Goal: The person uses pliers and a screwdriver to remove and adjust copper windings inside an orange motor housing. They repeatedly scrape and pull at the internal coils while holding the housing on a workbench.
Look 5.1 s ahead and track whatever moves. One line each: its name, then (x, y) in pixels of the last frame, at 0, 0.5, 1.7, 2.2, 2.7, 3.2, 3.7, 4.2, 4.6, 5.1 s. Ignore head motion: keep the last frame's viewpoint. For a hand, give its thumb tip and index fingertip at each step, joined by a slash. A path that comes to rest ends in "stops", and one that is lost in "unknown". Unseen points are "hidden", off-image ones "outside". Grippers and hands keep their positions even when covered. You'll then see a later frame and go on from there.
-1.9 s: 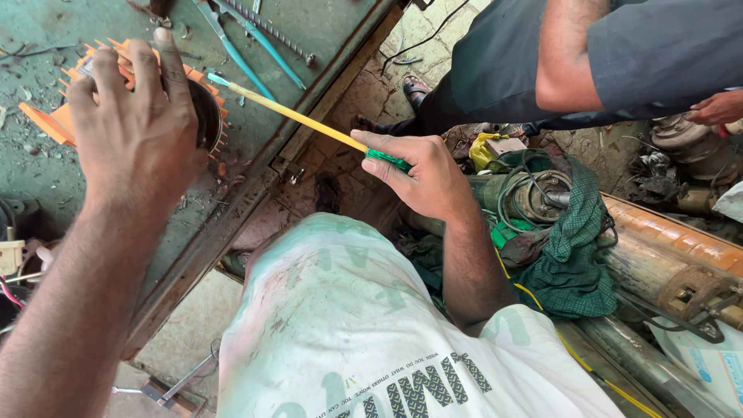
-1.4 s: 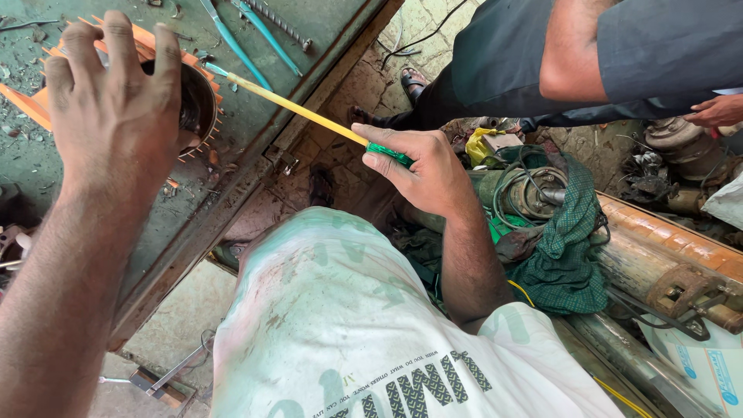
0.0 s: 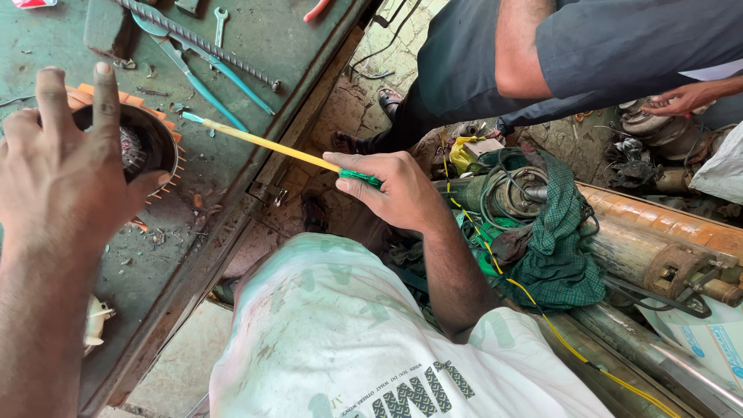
orange finned motor housing: (116, 149) (103, 146) (114, 145) (101, 147) (106, 151) (112, 147) (119, 154) (115, 154) (112, 160) (121, 159)
long yellow screwdriver with green handle: (290, 152) (296, 152) (288, 153) (282, 159) (287, 158) (288, 161) (289, 166) (285, 173) stops
left hand: (161, 187)/(97, 71) (142, 182)/(64, 63) (158, 181)/(87, 84) (161, 171)/(95, 81) (154, 191)/(93, 74) (157, 184)/(64, 86) (163, 180)/(80, 92) (163, 176)/(87, 104) (161, 169)/(95, 122) (129, 145)/(116, 140)
right hand: (338, 186)/(328, 154) (342, 188)/(334, 157) (335, 188)/(326, 156) (329, 189)/(319, 157) (333, 189)/(323, 158) (334, 193)/(323, 161) (334, 197)/(326, 167) (329, 200)/(319, 171) (326, 205)/(314, 176) (329, 204)/(322, 178)

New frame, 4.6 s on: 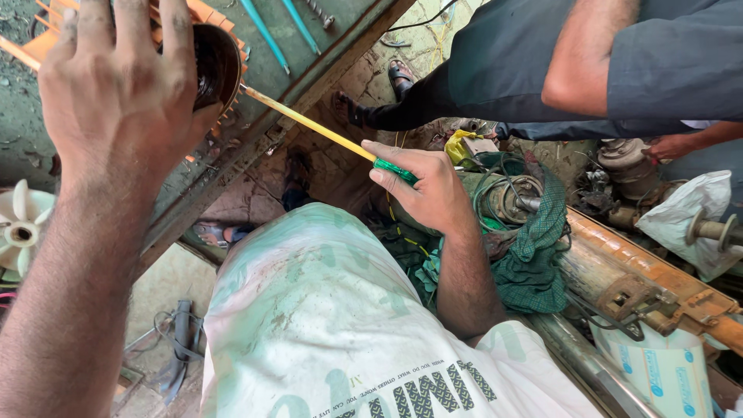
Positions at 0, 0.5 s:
left hand: (203, 90)/(153, 13) (178, 52)/(167, 42)

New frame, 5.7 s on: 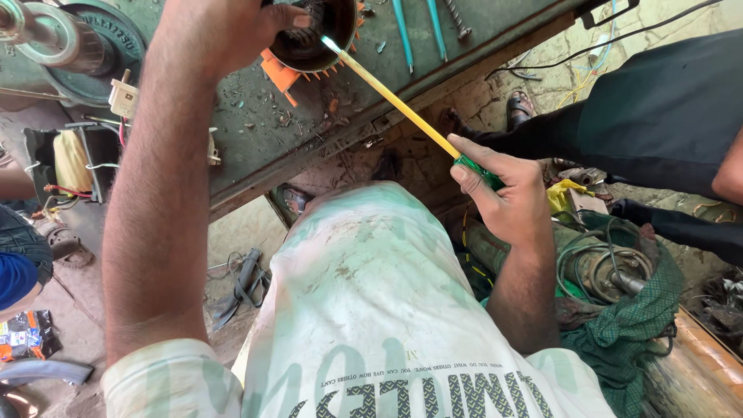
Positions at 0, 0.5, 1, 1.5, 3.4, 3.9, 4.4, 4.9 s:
orange finned motor housing: hidden hidden (309, 23) (306, 7) (300, 17) outside outside (305, 29)
long yellow screwdriver with green handle: (416, 118) (395, 117) (382, 114) (430, 112) outside outside outside outside
right hand: (454, 170)/(458, 136) (431, 165)/(434, 131) (423, 168)/(424, 131) (472, 168)/(474, 130) outside outside outside outside

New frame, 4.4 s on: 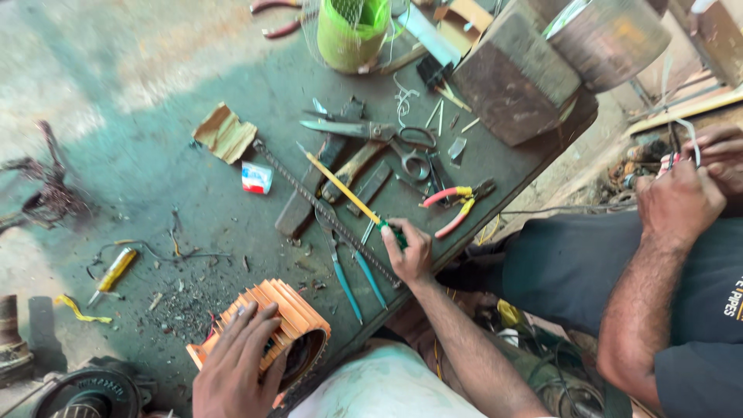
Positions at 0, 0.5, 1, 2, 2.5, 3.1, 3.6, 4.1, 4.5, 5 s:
orange finned motor housing: (267, 339) (274, 328) (275, 326) (284, 316) (286, 315) (292, 317) stops
left hand: (285, 348)/(274, 319) (296, 339)/(286, 313) (295, 341)/(286, 312) (307, 324)/(306, 307) (317, 325)/(315, 304) (325, 325)/(322, 309) (332, 327)/(329, 310) unknown

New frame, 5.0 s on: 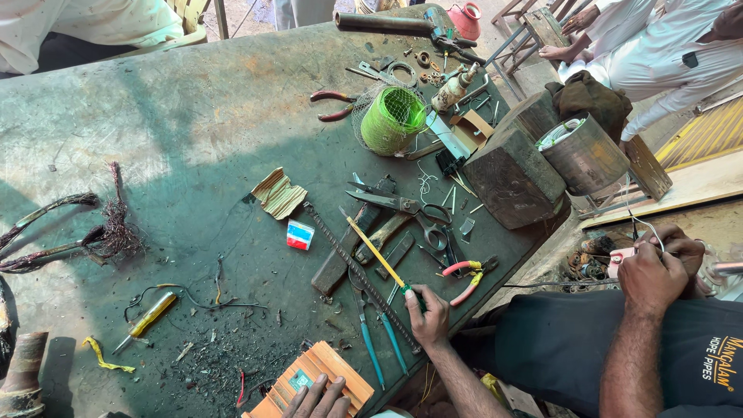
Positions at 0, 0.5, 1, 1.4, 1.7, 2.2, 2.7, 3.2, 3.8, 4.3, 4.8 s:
orange finned motor housing: (318, 383) (318, 383) (318, 382) (315, 385) (306, 390) (317, 412) outside outside outside outside outside
long yellow screwdriver with green handle: (382, 260) (382, 259) (383, 258) (382, 260) (383, 262) (393, 271) (399, 284) (391, 291) (394, 311) (392, 323) (392, 323)
left hand: (357, 396)/(355, 381) (358, 397)/(356, 380) (359, 399)/(358, 380) (354, 400)/(354, 383) (335, 409)/(332, 388) (335, 414)/(326, 391) outside/(349, 409) outside outside outside outside
right hand: (407, 286)/(407, 287) (407, 286)/(407, 287) (408, 286)/(408, 287) (408, 289)/(408, 289) (409, 291)/(409, 291) (411, 295)/(415, 287) (414, 308)/(429, 295) (408, 311)/(425, 300) (407, 322)/(426, 314) (432, 323)/(440, 316) (378, 412)/(347, 373)

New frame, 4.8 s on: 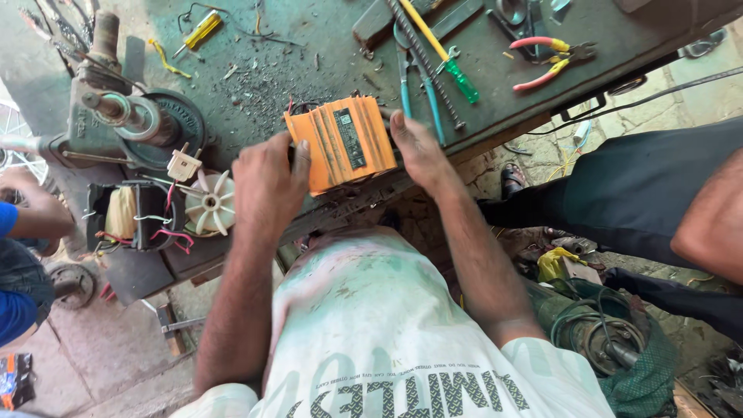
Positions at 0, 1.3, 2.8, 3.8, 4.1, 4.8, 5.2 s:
orange finned motor housing: (340, 144) (334, 117) (319, 114) (316, 111) stops
ribbed steel rod: (420, 55) (407, 43) (381, 130) (376, 124) (381, 123) (390, 120) (391, 119)
left hand: (307, 142)/(292, 148) (386, 101)/(378, 70) (366, 107)/(353, 87) (369, 108)/(353, 87) (371, 108)/(355, 87) (374, 108)/(358, 80) (374, 108)/(357, 79)
right hand: (397, 117)/(378, 107) (448, 97)/(436, 109) (414, 194)/(413, 197) (394, 198)/(398, 205) (396, 195)/(403, 203) (389, 196)/(398, 207) (394, 190)/(400, 201)

